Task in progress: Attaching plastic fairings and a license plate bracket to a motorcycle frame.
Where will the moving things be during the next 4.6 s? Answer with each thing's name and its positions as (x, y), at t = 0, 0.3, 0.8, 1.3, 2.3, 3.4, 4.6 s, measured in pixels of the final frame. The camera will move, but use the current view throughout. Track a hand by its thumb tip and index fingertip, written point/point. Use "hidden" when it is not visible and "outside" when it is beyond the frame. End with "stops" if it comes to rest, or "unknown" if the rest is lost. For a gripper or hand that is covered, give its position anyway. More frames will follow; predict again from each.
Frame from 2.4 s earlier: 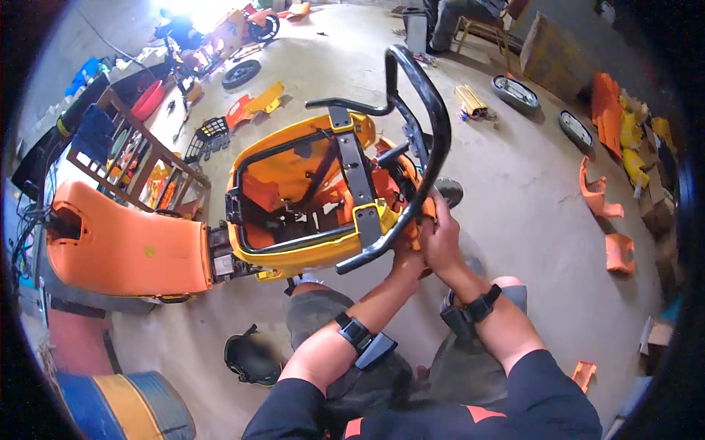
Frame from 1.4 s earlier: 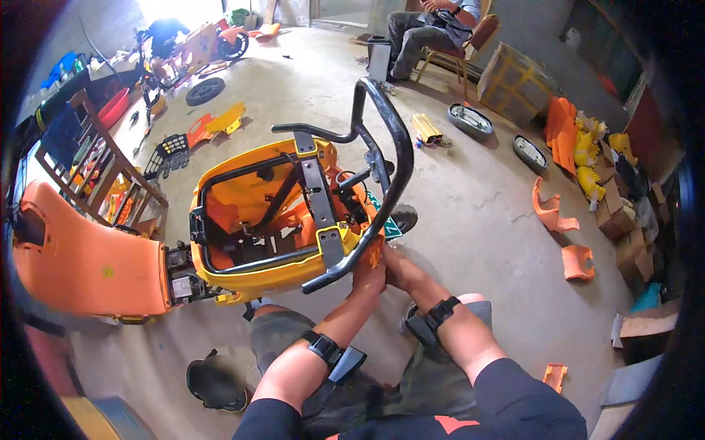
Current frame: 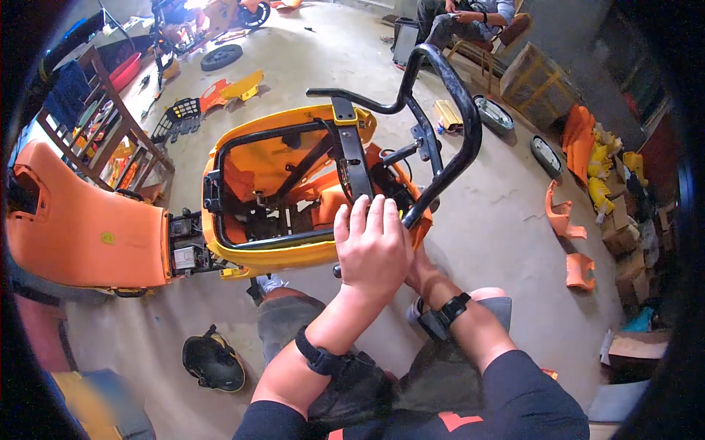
black tubular rear rack: (438, 148) (432, 153) (431, 156) (436, 149) (430, 177) (430, 177) (440, 247)
orange tail fairing with green license plate: (405, 198) (422, 200) (408, 172) (403, 166) (393, 173) (406, 198) (417, 186)
left hand: (396, 221)/(388, 200) (398, 220)/(390, 199) (401, 220)/(395, 203) (400, 218)/(389, 198) (300, 120)/(286, 114) (337, 166)/(327, 141) (435, 220)/(446, 202)
right hand: (402, 212)/(380, 211) (419, 203)/(398, 198) (412, 195)/(394, 191) (407, 194)/(385, 191) (400, 214)/(387, 211) (385, 205)/(376, 196) (403, 288)/(407, 292)

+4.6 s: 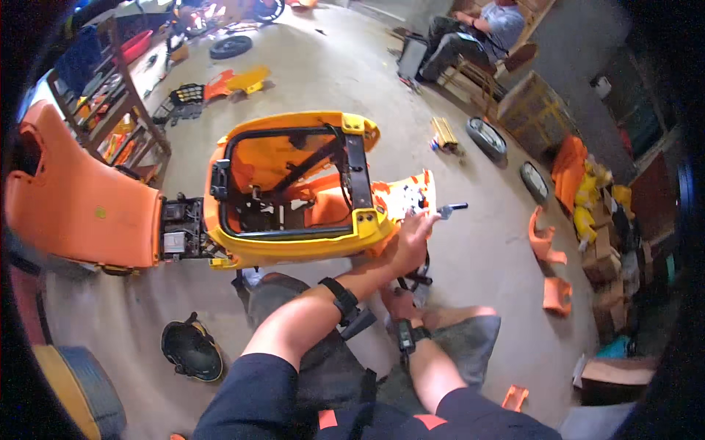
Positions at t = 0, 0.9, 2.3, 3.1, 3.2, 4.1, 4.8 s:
black tubular rear rack: (423, 258) (505, 198) (429, 157) (433, 166) (433, 166) (433, 166) (428, 167)
orange tail fairing with green license plate: (410, 198) (407, 196) (404, 197) (402, 200) (403, 201) (408, 196) (387, 184)
left hand: (424, 231)/(436, 216) (415, 233)/(416, 212) (423, 228)/(421, 221) (413, 241)/(419, 214) (413, 244)/(419, 218) (413, 243)/(419, 226) (393, 239)/(390, 220)
right hand: (385, 293)/(388, 298) (552, 237)/(539, 258) (450, 144)/(454, 172) (418, 232)/(407, 237) (410, 238)/(393, 240) (437, 203)/(430, 203) (419, 196)/(415, 198)

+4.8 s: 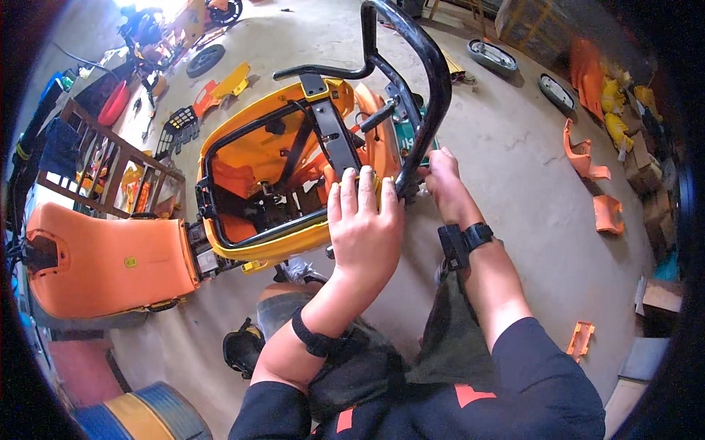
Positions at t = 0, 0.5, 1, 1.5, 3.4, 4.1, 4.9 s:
black tubular rear rack: (410, 108) (406, 104) (403, 103) (372, 100) hidden (383, 201) (383, 201)
left hand: (396, 202)/(385, 182) (383, 205)/(382, 181) (382, 204)/(383, 179) (378, 189)/(371, 174) (264, 339)/(247, 327) (250, 391)/(244, 390) (282, 358)/(287, 354)
right hand: (428, 140)/(425, 143) (428, 148)/(426, 149) (436, 150)/(431, 151) (433, 153)/(430, 158) (501, 366)/(502, 365) (526, 324)/(530, 317) (567, 217)/(570, 203)

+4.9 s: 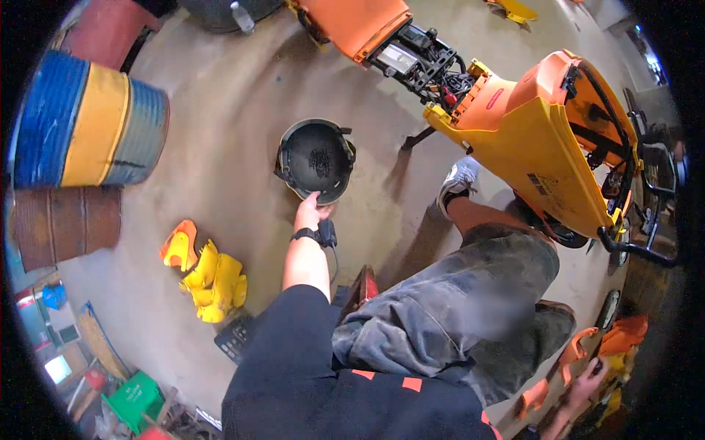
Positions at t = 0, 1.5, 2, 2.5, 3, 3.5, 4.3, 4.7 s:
black and yellow helmet: (315, 161) (368, 210) stops
left hand: (317, 192)/(323, 193) (364, 202)/(366, 200) (368, 196)/(367, 193) (376, 194)/(372, 192) (353, 206)/(355, 209) (362, 207)/(349, 203) (355, 217)/(349, 208) (357, 203)/(349, 206)
right hand: (596, 360)/(599, 357) (567, 284)/(559, 281) (565, 288)/(558, 284) stops

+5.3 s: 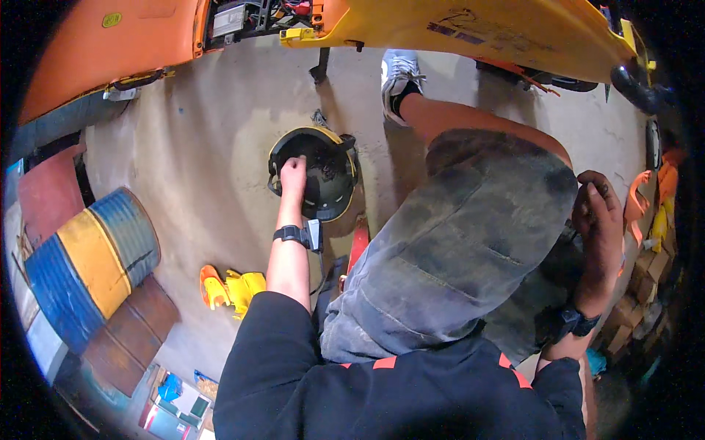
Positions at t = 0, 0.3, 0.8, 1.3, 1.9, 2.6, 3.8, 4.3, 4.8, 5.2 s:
bunch of dark metal bolts: hidden hidden (573, 176) (570, 179) (571, 182) hidden hidden (586, 182) (605, 217) hidden
left hand: (304, 159)/(301, 159) (310, 168)/(304, 166) (310, 168)/(305, 166) (318, 161)/(301, 156) (329, 169)/(318, 161) (325, 159)/(328, 166) (326, 168)/(320, 165) (323, 163)/(322, 167) (297, 128)/(337, 154) unknown
right hand: (590, 184)/(578, 176) (587, 184)/(576, 176) (564, 174)/(555, 167) (563, 176)/(551, 168) (559, 178)/(551, 170) (578, 184)/(569, 178) (584, 176)/(575, 171) (576, 180)/(567, 176) (588, 216)/(578, 181) unknown

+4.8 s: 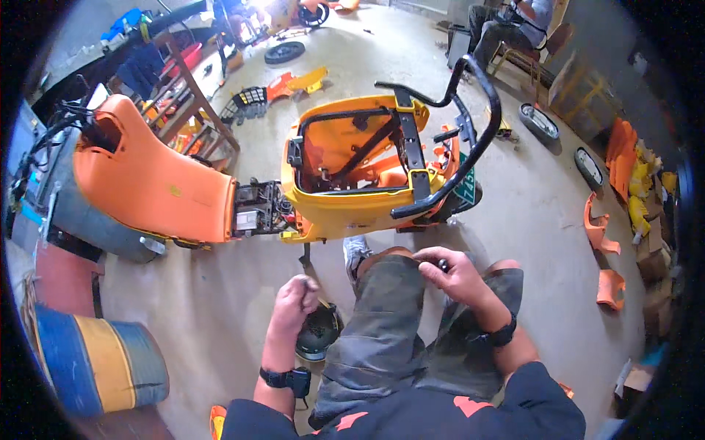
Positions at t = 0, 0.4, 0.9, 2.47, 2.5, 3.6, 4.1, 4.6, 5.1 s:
bunch of dark metal bolts: (443, 265) (496, 226) (464, 191) hidden hidden (428, 177) hidden hidden hidden
small screw: (305, 285) (473, 209) hidden hidden hidden hidden hidden hidden hidden
left hand: (295, 276)/(312, 287) (470, 205)/(478, 224) (413, 209)/(427, 225) (368, 182)/(384, 185) (369, 183)/(383, 186) (422, 211)/(402, 186) (424, 215)/(421, 194) stops
right hand: (422, 270)/(418, 260) (475, 224)/(474, 207) (447, 188)/(446, 179) (423, 170)/(426, 171) (423, 170)/(427, 170) (429, 182)/(421, 169) (427, 177)/(425, 172) (425, 181)/(426, 177) (416, 172)/(428, 174)

